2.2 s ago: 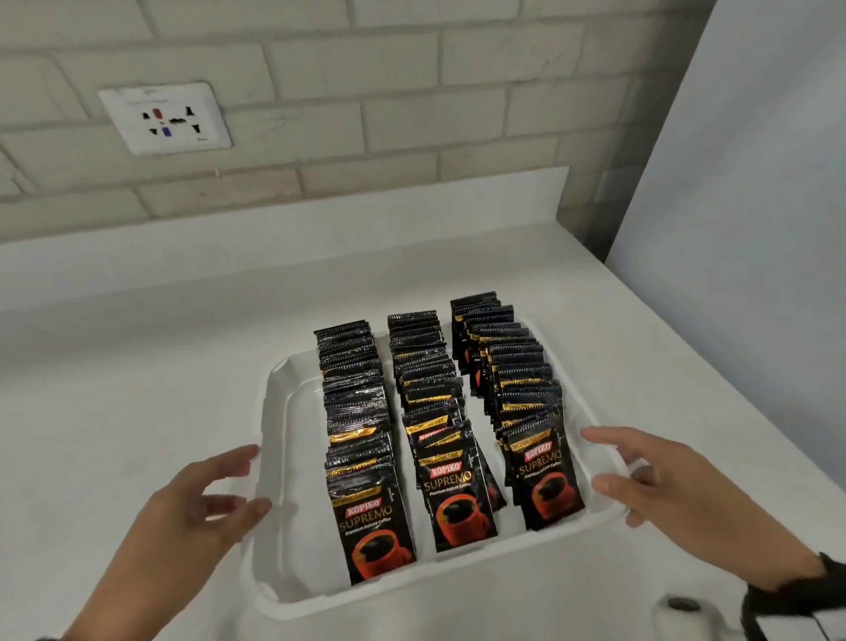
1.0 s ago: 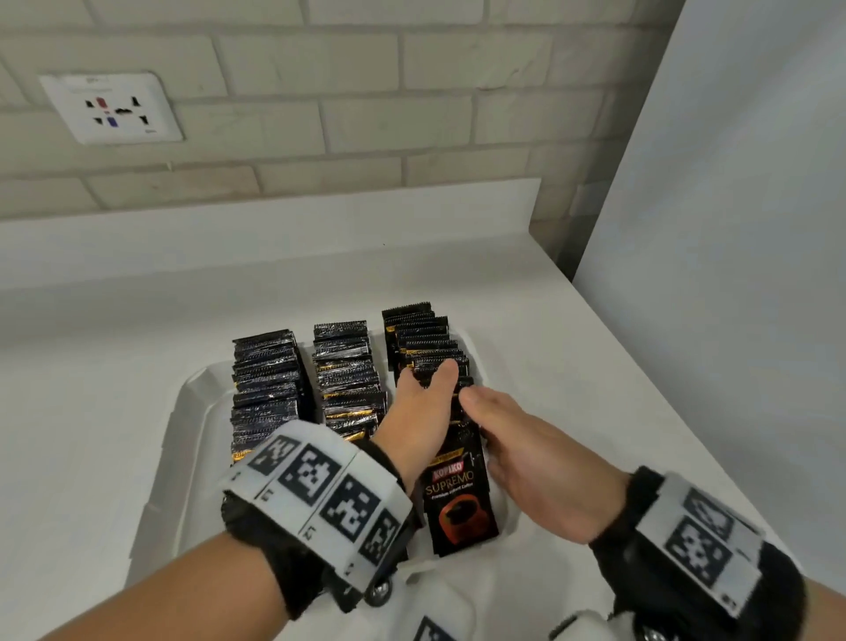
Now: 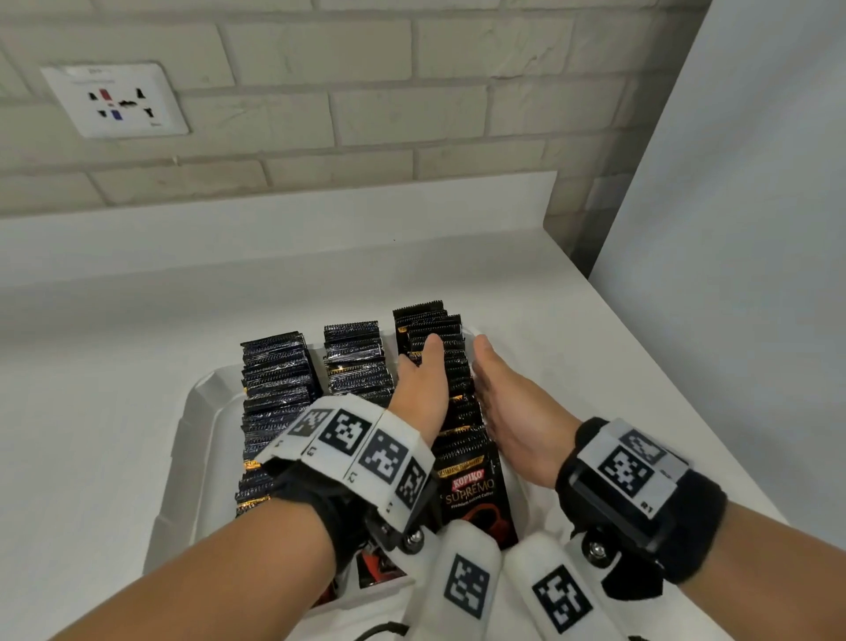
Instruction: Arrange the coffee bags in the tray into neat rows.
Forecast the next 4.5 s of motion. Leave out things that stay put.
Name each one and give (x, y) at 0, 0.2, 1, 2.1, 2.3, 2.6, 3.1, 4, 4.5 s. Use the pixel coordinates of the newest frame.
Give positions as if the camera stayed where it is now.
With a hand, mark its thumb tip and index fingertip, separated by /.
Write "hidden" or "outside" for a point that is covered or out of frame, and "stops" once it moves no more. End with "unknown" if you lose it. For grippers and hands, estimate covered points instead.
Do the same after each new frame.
row of black coffee sachets: (453, 412) (453, 410) (448, 403) (445, 421) (445, 421) (444, 423) (443, 423) (433, 386) (438, 420)
row of black coffee sachets: (361, 383) (361, 383) (361, 383) (361, 383) (361, 383) (361, 383) (366, 457) (363, 448) (364, 445)
left hand: (442, 325)/(429, 342) (433, 315)/(426, 332) (423, 304)/(416, 325) (270, 217)/(302, 241) (330, 344)/(356, 339) (443, 529)/(451, 533) (363, 432)/(385, 408) (361, 479)/(371, 433) (347, 504)/(356, 473)
right hand: (472, 344)/(430, 362) (474, 325)/(435, 345) (462, 302)/(409, 336) (447, 323)/(407, 290) (426, 322)/(401, 280) (483, 453)/(466, 424) (471, 481)/(467, 451) (393, 450)/(381, 426) (468, 530)/(437, 535)

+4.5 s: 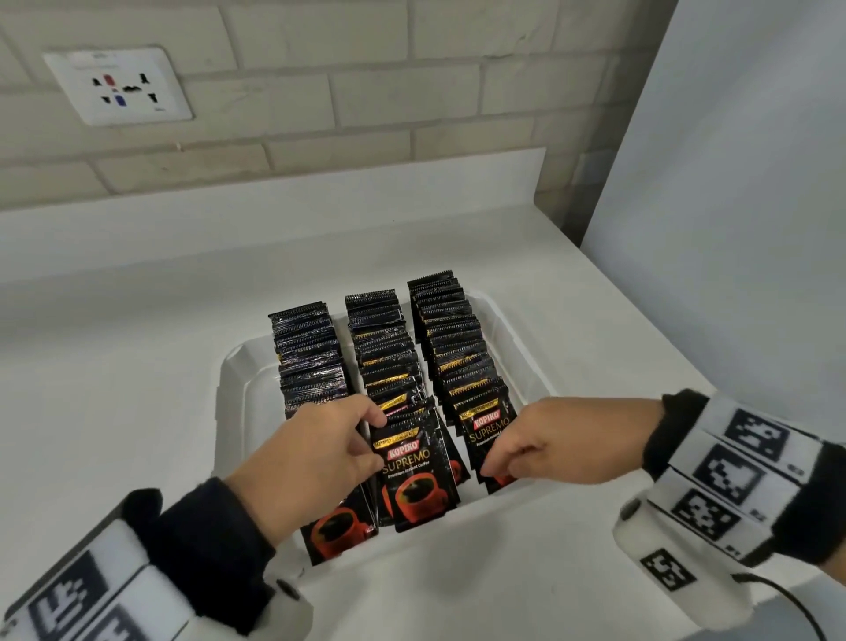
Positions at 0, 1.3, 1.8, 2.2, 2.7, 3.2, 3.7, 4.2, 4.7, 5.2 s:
row of black coffee sachets: (395, 399) (380, 342) (380, 342) (380, 342) (380, 342) (380, 342) (393, 399) (394, 397) (395, 389) (397, 398)
left hand: (388, 450)/(394, 420) (496, 417)/(478, 381) (461, 291)/(434, 313) (441, 288)/(457, 310) (386, 325)/(380, 325) (420, 488)/(421, 488) (442, 476)/(445, 465) (451, 460)/(434, 454) (424, 437)/(432, 418) (406, 329)/(397, 340)
right hand: (500, 461)/(470, 472) (503, 337)/(469, 370) (473, 264)/(437, 305) (470, 251)/(441, 295) (477, 304)/(434, 319) (419, 374)/(410, 379) (409, 382)/(400, 390) (409, 379)/(398, 385) (402, 360)/(391, 365) (427, 275)/(406, 302)

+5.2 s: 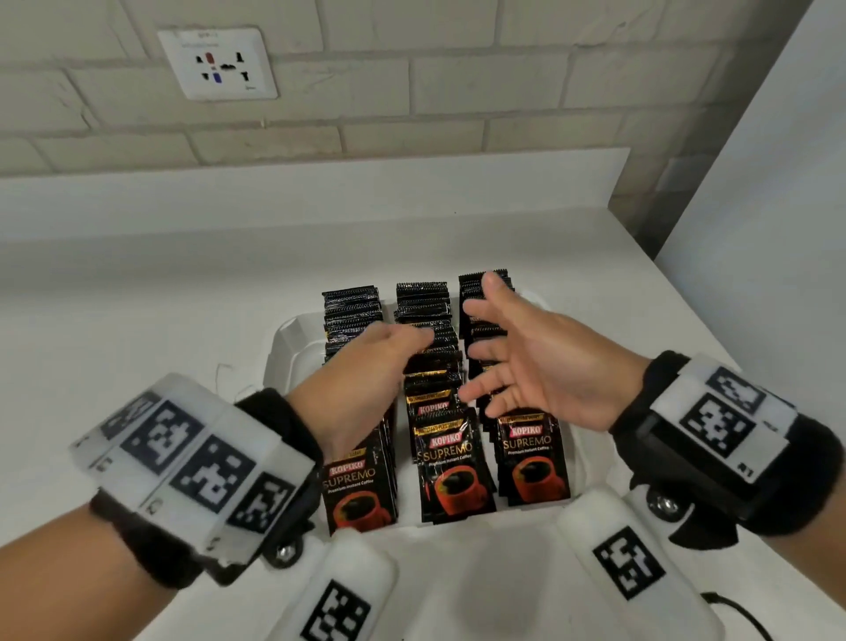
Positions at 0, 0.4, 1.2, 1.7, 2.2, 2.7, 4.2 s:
left hand: (452, 324)/(443, 333) (414, 250)/(412, 282) (402, 249)/(404, 273) (282, 319)/(299, 335) (301, 306)/(318, 317) (454, 326)/(437, 340) (283, 449)/(279, 406)
right hand: (482, 271)/(457, 297) (463, 243)/(458, 280) (444, 240)/(451, 270) (508, 378)/(461, 349) (555, 432)/(499, 384) (548, 443)/(487, 388) (579, 446)/(569, 441)

